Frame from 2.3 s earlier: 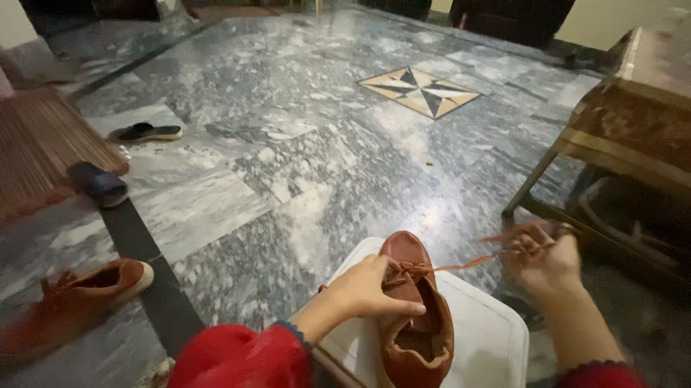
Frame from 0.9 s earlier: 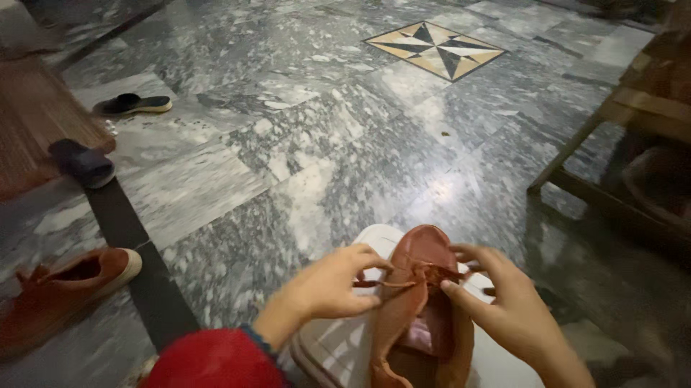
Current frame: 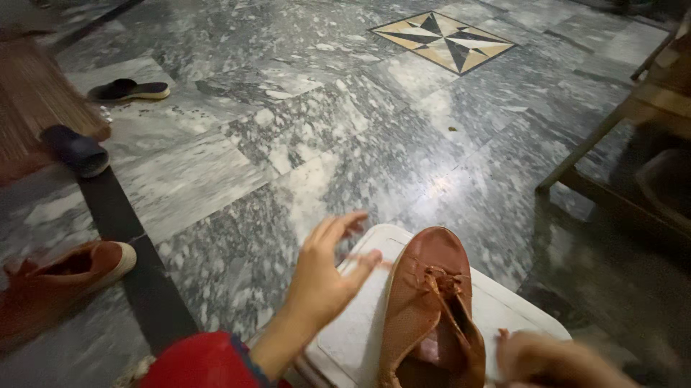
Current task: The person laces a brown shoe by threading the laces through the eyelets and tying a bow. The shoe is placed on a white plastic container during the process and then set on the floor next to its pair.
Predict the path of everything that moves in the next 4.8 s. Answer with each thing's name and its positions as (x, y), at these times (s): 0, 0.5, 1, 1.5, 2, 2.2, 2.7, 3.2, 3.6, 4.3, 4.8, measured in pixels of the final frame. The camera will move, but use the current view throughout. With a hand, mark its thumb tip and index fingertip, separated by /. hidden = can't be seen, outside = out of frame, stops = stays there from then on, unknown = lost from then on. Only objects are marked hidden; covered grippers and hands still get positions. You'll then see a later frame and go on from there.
brown leather shoe: (433, 313) (430, 311) (428, 310) (428, 310) (418, 316) (411, 321) (423, 332) (426, 347) (426, 347) (453, 344) (455, 343)
brown shoelace: (442, 299) (445, 307) (434, 280) (437, 275) (483, 287) (489, 304) (468, 283) (485, 316) (441, 298) (465, 304) (463, 295)
left hand: (383, 258)/(371, 226) (434, 351)/(427, 266) (384, 276)/(372, 299) (406, 237)/(415, 228) (485, 310)/(473, 304) (472, 307)/(460, 306) (468, 324)/(447, 260) (498, 257)/(510, 238) (445, 229)/(460, 219) (468, 321)/(474, 307) (461, 333)/(467, 323)

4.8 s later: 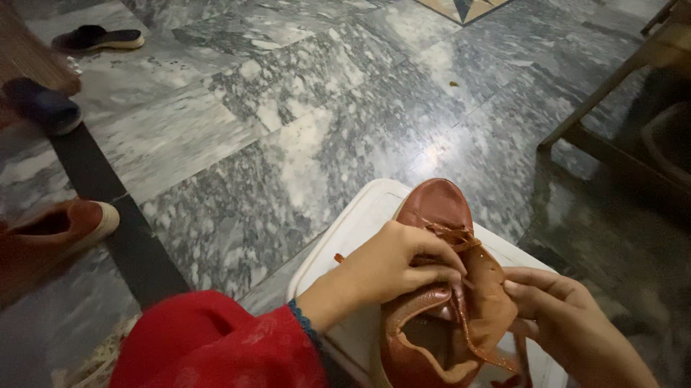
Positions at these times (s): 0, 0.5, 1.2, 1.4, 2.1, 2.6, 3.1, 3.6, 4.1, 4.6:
brown leather shoe: (445, 291) (444, 293) (443, 293) (440, 295) (442, 293) (440, 290) (443, 291) (439, 298) (423, 305) (425, 299)
brown shoelace: (456, 242) (458, 244) (460, 244) (462, 242) (457, 262) (457, 260) (451, 261) (479, 252) (480, 224) (460, 251)
left hand: (453, 278)/(459, 269) (464, 263)/(465, 256) (471, 274)/(471, 267) (466, 278)/(456, 275) (477, 267)/(477, 255) (476, 267)/(467, 258) (480, 263)/(475, 247) (485, 283)/(463, 259) (460, 287)/(448, 256) (436, 301)/(412, 220)
right hand: (513, 282)/(499, 283) (507, 283)/(494, 281) (509, 279)/(496, 279) (505, 275)/(490, 276) (496, 282)/(491, 267) (494, 272)/(489, 266) (499, 263)/(482, 263) (594, 204)/(576, 218) outside (636, 31)/(612, 48)

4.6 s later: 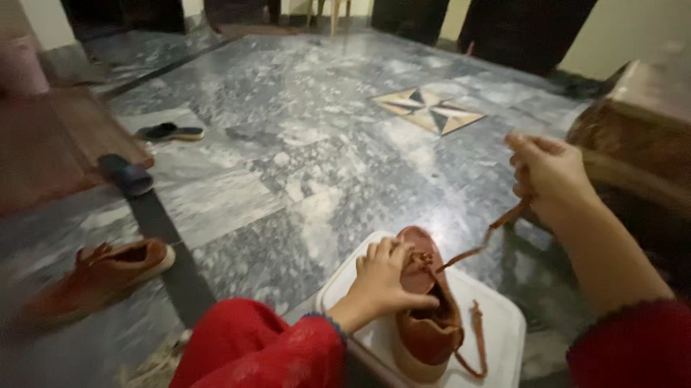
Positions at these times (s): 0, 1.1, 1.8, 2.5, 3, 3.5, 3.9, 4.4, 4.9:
brown leather shoe: (424, 300) (405, 272) (411, 276) (410, 272) (411, 276) (442, 274) (453, 274) (449, 278) (446, 275)
brown shoelace: (445, 265) (414, 249) (418, 254) (420, 253) (421, 254) (448, 240) stops
left hand: (433, 304)/(413, 251) (376, 254)/(374, 252) (395, 253)/(398, 260) (406, 258)/(400, 255) (406, 259)/(402, 254) (437, 240)/(431, 242) (444, 242)/(444, 243) (453, 257)/(447, 254) (446, 250)/(443, 247)
right hand: (511, 139)/(506, 146) (420, 270)/(419, 264) (414, 271)/(413, 264) (414, 266)/(419, 263) (414, 271)/(420, 261) (449, 251)/(453, 244) (457, 254)/(463, 247) (457, 264)/(462, 257) (454, 257)/(462, 254)

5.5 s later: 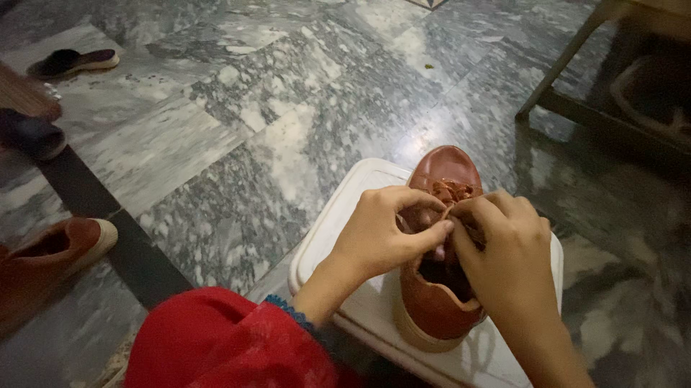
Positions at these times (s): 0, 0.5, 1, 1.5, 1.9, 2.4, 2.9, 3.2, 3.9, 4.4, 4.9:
brown leather shoe: (443, 248) (443, 254) (442, 250) (429, 244) (423, 239) (405, 244) (404, 238) (394, 260) (395, 242) stops
brown shoelace: (451, 195) (452, 199) (435, 198) (397, 191) (417, 187) (414, 194) (410, 194) (405, 228) (397, 219) (400, 195) (400, 202)
left hand: (447, 228)/(437, 210) (436, 211)/(439, 207) (315, 101)/(321, 90) (258, 56)/(254, 54) (391, 185)/(374, 224) (374, 165)/(378, 183) (378, 175)/(378, 193) (382, 170)/(395, 183) (374, 168)/(389, 165) (394, 163)/(397, 159) (358, 177)/(352, 188)
right hand: (454, 225)/(460, 214) (456, 225)/(460, 211) (477, 247)/(508, 191) (469, 228)/(469, 231) (505, 262)/(497, 267) (647, 109)/(628, 124) (484, 220)/(481, 230) (517, 202)/(500, 221) (454, 197)/(435, 197) (430, 168)/(421, 169) (495, 192)/(499, 174)

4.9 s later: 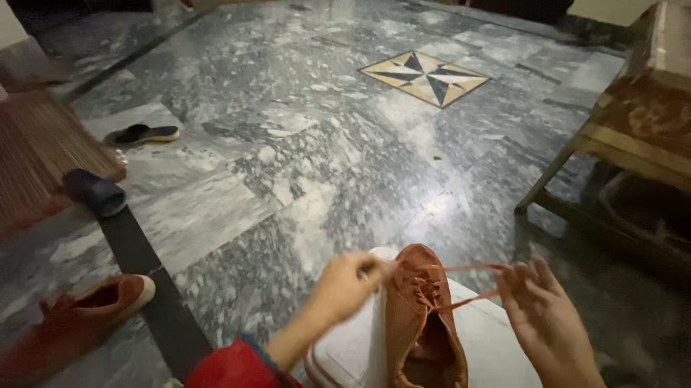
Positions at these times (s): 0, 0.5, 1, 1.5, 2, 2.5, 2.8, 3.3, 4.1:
brown leather shoe: (424, 320) (421, 321) (428, 326) (429, 325) (429, 325) (429, 325) (429, 325) (429, 325) (438, 333)
brown shoelace: (430, 289) (423, 299) (428, 309) (420, 306) (423, 294) (428, 263) (439, 276) (442, 256) (437, 286)
left hand: (390, 265)/(382, 272) (402, 304)/(394, 311) (417, 347)/(382, 353) (380, 318)/(394, 321) (445, 260)/(446, 262) (452, 231)/(431, 254) (460, 237)/(439, 268) (420, 237)/(409, 250) (416, 306)/(412, 289)
right hand: (528, 285)/(530, 264) (458, 354)/(474, 316) (471, 357)/(493, 332) (463, 322)/(460, 328) (440, 276)/(425, 274) (445, 257)/(446, 229) (441, 267)/(444, 240) (559, 237)/(536, 246) (459, 303)/(456, 289)

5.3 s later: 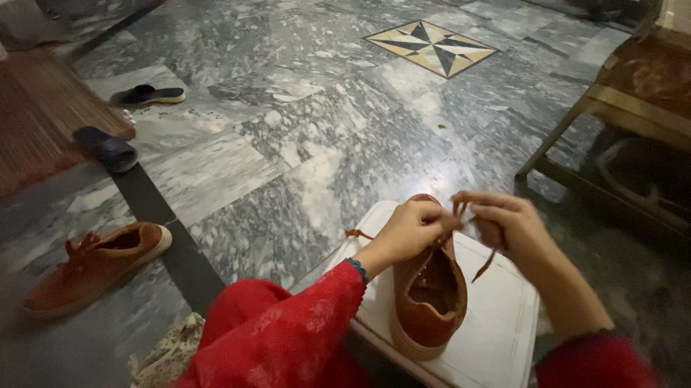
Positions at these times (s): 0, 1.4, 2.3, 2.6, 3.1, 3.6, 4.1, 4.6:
brown shoelace: (448, 226) (463, 232) (445, 233) (446, 231) (448, 238) (432, 232) (444, 235) (431, 223)
left hand: (453, 226)/(454, 228) (453, 237)/(459, 224) (433, 228)/(428, 235) (442, 231)/(436, 230) (443, 230)/(443, 224) (430, 219)/(436, 237) (432, 226)/(434, 237) (402, 229)/(391, 207)
right hand: (477, 206)/(459, 200) (463, 241)/(445, 242) (442, 241)/(453, 214) (448, 238)/(455, 226) (462, 243)/(453, 241) (440, 248)/(439, 224) (472, 231)/(470, 228) (484, 243)/(478, 241)

